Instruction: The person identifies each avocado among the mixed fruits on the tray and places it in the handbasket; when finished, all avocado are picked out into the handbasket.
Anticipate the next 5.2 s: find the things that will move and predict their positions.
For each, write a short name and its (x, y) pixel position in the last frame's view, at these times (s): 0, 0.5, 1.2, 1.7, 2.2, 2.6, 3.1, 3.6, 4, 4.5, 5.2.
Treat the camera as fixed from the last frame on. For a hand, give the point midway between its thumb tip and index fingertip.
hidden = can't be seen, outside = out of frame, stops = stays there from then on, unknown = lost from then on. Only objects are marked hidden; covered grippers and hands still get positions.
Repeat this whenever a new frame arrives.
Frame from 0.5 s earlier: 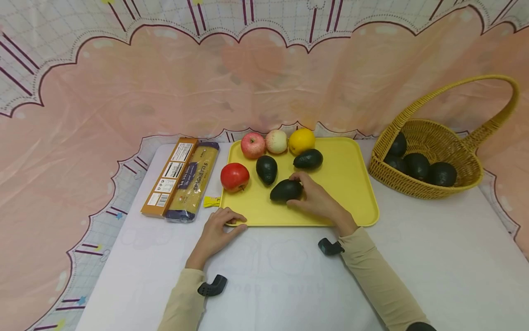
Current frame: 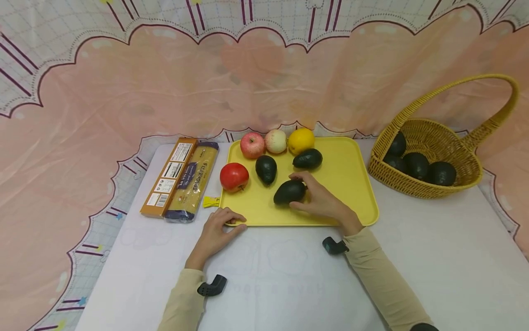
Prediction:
dark green avocado: (290, 192) (299, 188) (321, 175) (346, 166) (373, 158) (390, 156) (411, 154) (419, 151) (425, 146) (426, 142) (424, 138)
right hand: (285, 191) (295, 188) (317, 176) (343, 166) (374, 160) (391, 159) (408, 155) (416, 153) (425, 146) (428, 140) (425, 134)

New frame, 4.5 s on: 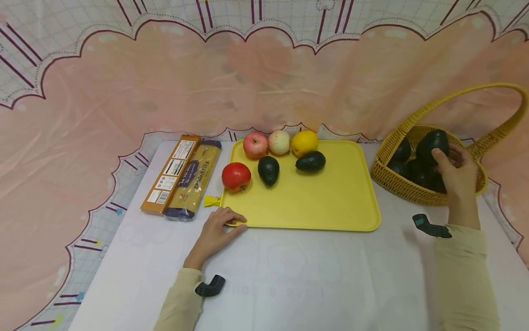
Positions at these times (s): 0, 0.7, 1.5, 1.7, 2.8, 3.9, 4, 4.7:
dark green avocado: (432, 148) (430, 144) (424, 143) (423, 144) (420, 148) stops
right hand: (434, 146) (431, 141) (424, 137) (421, 139) (422, 145) (426, 144) (424, 144) (408, 150)

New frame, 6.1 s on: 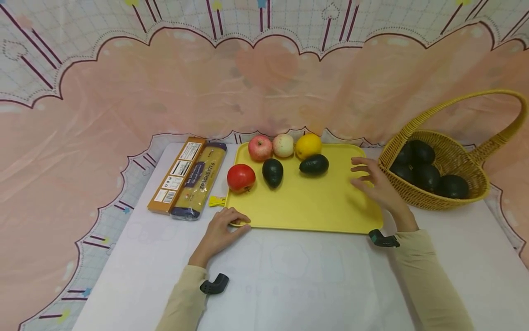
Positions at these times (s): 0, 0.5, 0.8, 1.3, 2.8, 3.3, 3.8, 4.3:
dark green avocado: (314, 165) (314, 165) (314, 165) (314, 165) (331, 166) (344, 168) (358, 168) (384, 164)
right hand: (346, 171) (332, 172) (326, 170) (321, 164) (323, 166) (337, 167) (351, 166) (377, 162)

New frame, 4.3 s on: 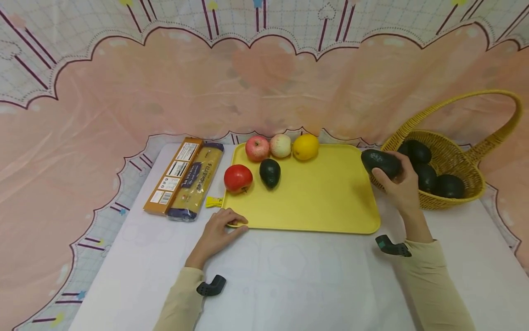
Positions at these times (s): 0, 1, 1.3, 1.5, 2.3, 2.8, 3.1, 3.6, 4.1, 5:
dark green avocado: (380, 164) (417, 156) (427, 154) (428, 154) (443, 154) (447, 154) (451, 154) (447, 155) (445, 156) (441, 159)
right hand: (374, 162) (411, 155) (419, 152) (421, 151) (434, 150) (440, 149) (440, 150) (443, 153) (444, 155) (438, 159)

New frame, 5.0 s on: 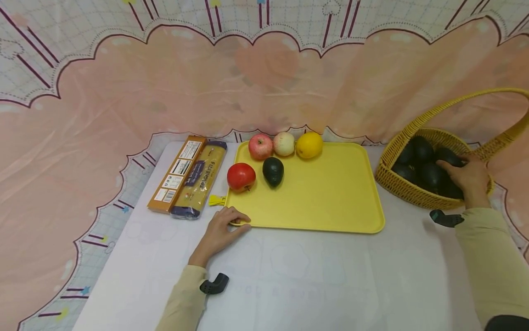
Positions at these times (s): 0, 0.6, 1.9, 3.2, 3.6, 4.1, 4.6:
right hand: (446, 158) (445, 159) (418, 157) (352, 167) (331, 171) (309, 174) (287, 175)

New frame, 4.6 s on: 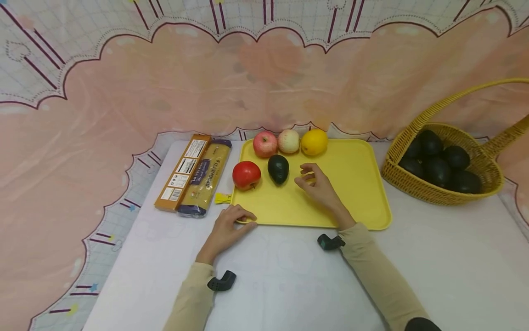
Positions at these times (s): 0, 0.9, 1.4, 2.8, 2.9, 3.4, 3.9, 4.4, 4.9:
dark green avocado: (278, 169) (278, 169) (282, 172) (308, 173) (310, 172) (322, 169) (339, 164) (357, 159) (377, 153)
right hand: (293, 173) (273, 166) (278, 167) (304, 169) (306, 168) (319, 165) (338, 160) (357, 156) (376, 151)

